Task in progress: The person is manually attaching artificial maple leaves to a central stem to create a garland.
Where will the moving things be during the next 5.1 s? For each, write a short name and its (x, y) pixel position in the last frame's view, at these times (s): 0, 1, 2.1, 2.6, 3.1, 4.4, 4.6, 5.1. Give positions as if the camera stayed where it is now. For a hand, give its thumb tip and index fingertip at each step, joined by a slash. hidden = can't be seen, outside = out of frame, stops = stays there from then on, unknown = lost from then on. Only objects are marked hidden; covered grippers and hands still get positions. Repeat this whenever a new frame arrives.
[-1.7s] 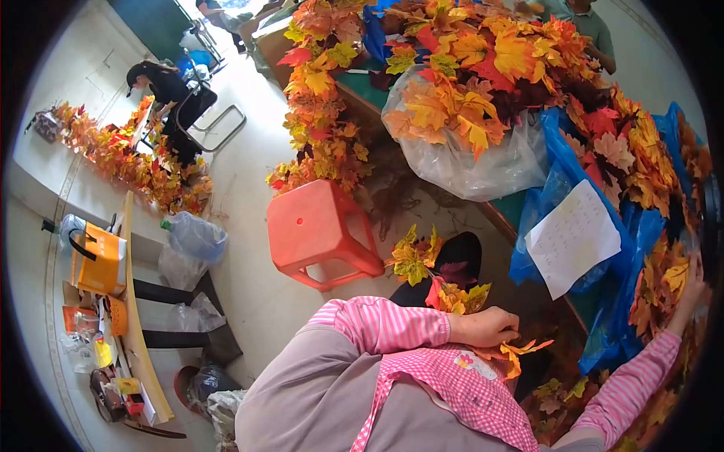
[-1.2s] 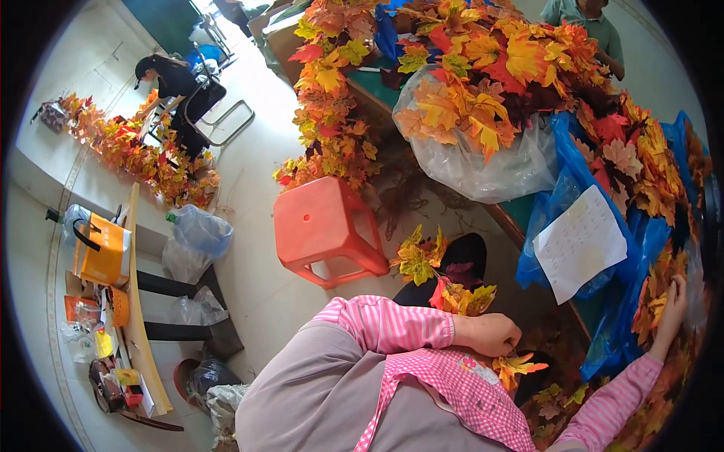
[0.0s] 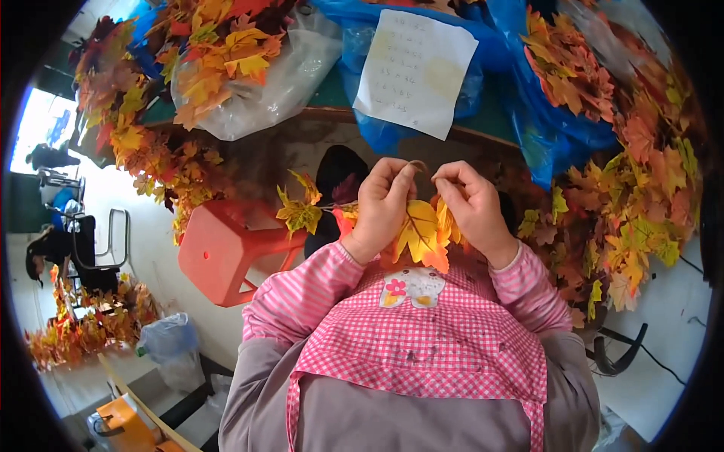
artificial maple leaf garland stem: (402, 224) (403, 231) (400, 220) (387, 236) (385, 212) (358, 206) stops
left hand: (410, 170)/(413, 171) (416, 175)/(418, 176) (418, 182)/(417, 177) (418, 213)/(416, 209) (423, 204)/(421, 197) (96, 237)/(86, 239) (88, 260)/(79, 268) (98, 240)/(84, 245)
right hand: (440, 184)/(436, 182) (436, 182)/(434, 180) (436, 182)/(436, 184) (462, 165)/(457, 188) (454, 193)/(455, 195) (431, 184)/(428, 188) (429, 180)/(426, 185) (432, 187)/(428, 189)

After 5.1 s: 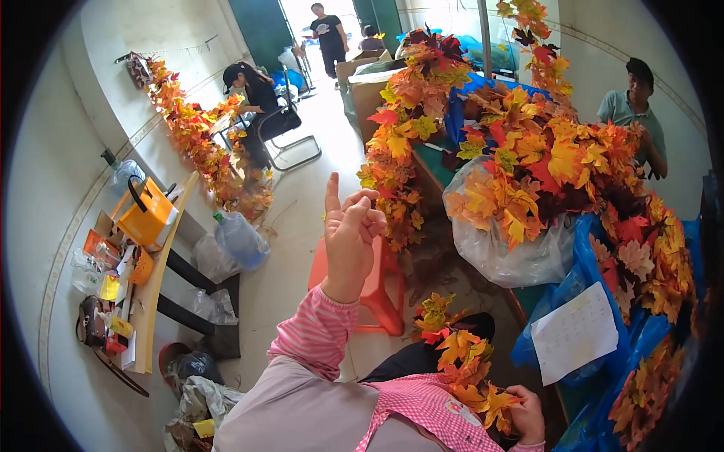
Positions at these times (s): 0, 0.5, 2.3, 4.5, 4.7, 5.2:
artificial maple leaf garland stem: (464, 362) (465, 363) (470, 380) (474, 383) (474, 395) (464, 377)
left hand: (358, 199)/(334, 174) (363, 201)/(340, 176) (440, 251)/(446, 219) (486, 337)/(492, 334) (498, 401)/(515, 389) (492, 402)/(502, 397)

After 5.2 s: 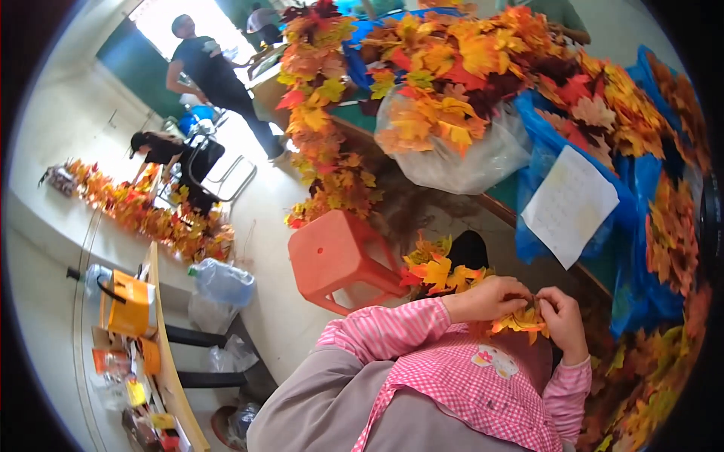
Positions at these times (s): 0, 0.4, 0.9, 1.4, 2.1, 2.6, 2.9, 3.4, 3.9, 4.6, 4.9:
artificial maple leaf garland stem: (481, 294) (475, 286) (481, 292) (508, 293) (496, 280) (506, 286) (505, 295) (493, 305) (481, 302) (479, 313) (482, 296)
left hand: (521, 304)/(528, 294) (517, 302)/(518, 297) (518, 297)/(523, 291) (510, 280)/(515, 270) (505, 309)/(527, 289) (506, 297)/(528, 292) (526, 264)/(531, 256) (521, 288)/(529, 280) (520, 267)/(520, 270) (517, 291)/(527, 280) (472, 264)/(478, 259)
right hand: (542, 300)/(539, 297) (539, 298)/(536, 295) (541, 302)/(539, 301) (553, 292)/(549, 290) (548, 295)/(544, 293) (555, 295)/(552, 293) (550, 298)/(548, 295) (548, 297)/(553, 269) (509, 332)/(502, 318) (522, 303)/(525, 285) (543, 298)/(541, 289)

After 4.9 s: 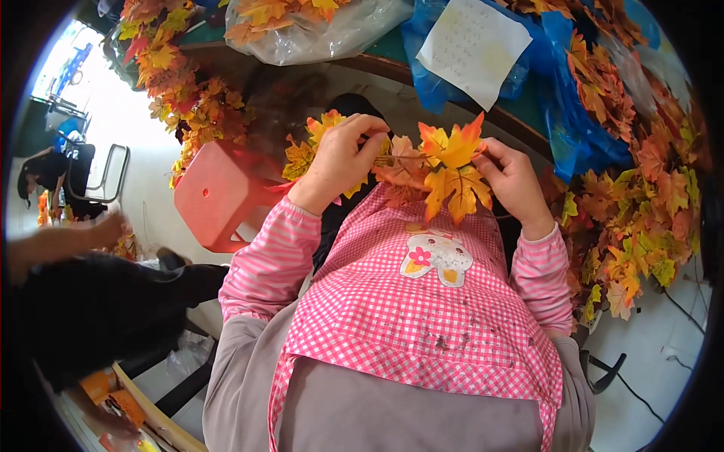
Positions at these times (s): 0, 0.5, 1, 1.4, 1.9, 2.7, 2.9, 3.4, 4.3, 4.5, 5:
artificial maple leaf garland stem: (402, 169) (401, 169) (414, 163) (415, 155) (405, 154) (411, 156) (408, 160) (399, 164) (399, 171) (402, 156) (417, 147)
left hand: (379, 136)/(384, 129) outside (468, 16)/(494, 18) (356, 1)/outside (259, 62)/(298, 39) (381, 157)/(395, 146) (370, 161)/(389, 152) (365, 153)/(381, 150) (424, 200)/(430, 154) (442, 184)/(444, 143) (452, 223)/(459, 216)
right hand: (477, 157)/(470, 148) (464, 160)/(461, 151) (463, 161)/(460, 151) (476, 163)/(470, 152) (475, 149)/(468, 142) (484, 156)/(476, 149) (480, 152)/(471, 146) (467, 175)/(457, 166) (471, 169)/(468, 164) (476, 157)/(471, 148) (498, 149)/(496, 142)

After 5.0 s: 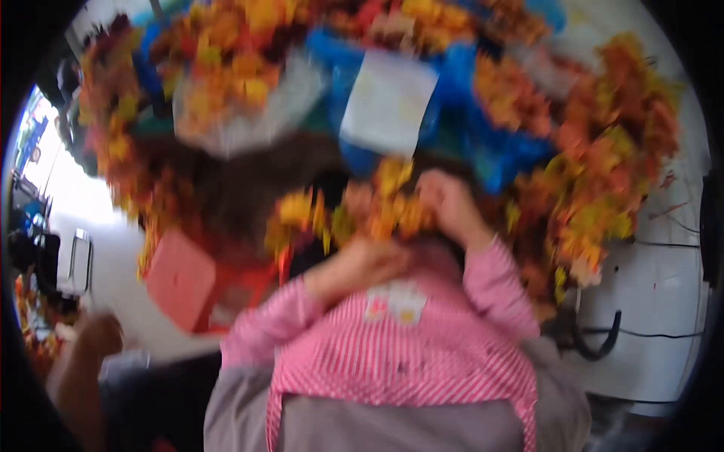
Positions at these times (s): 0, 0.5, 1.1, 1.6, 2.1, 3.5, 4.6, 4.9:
artificial maple leaf garland stem: (356, 212) (356, 227) (349, 226) (351, 226) (350, 221) (330, 230) (347, 227) (343, 230)
left hand: (403, 268)/(407, 260) (338, 199)/(341, 194) (382, 238)/(380, 204) (365, 232)/(364, 193) (360, 230)/(358, 197) (324, 243)/(326, 227) (344, 208)/(342, 198) (345, 207)/(342, 197)
right hand: (426, 193)/(423, 187) (420, 202)/(413, 198) (415, 204)/(409, 203) (413, 196)/(406, 196) (417, 193)/(410, 192) (384, 212)/(377, 208) (392, 212)/(385, 205) (388, 211)/(381, 204)

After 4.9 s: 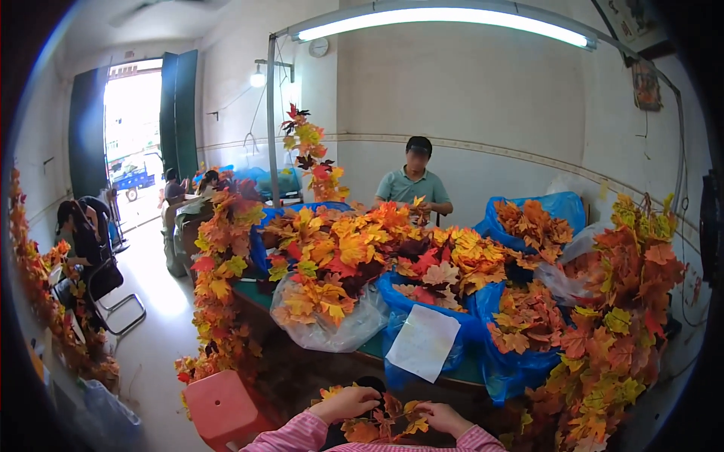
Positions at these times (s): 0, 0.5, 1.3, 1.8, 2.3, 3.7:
artificial maple leaf garland stem: (376, 420) (373, 419) (353, 422) (345, 429) (341, 425) (372, 426)
left hand: (379, 403)/(380, 397) (373, 400)/(374, 393) (460, 183)/(451, 127) (399, 307)/(393, 248) (366, 340)/(369, 289) unknown
right hand: (418, 414)/(414, 408) (412, 414)/(406, 408) (402, 419)/(395, 414) (403, 428)/(393, 416) (407, 422)/(397, 414) (417, 437)/(412, 425)

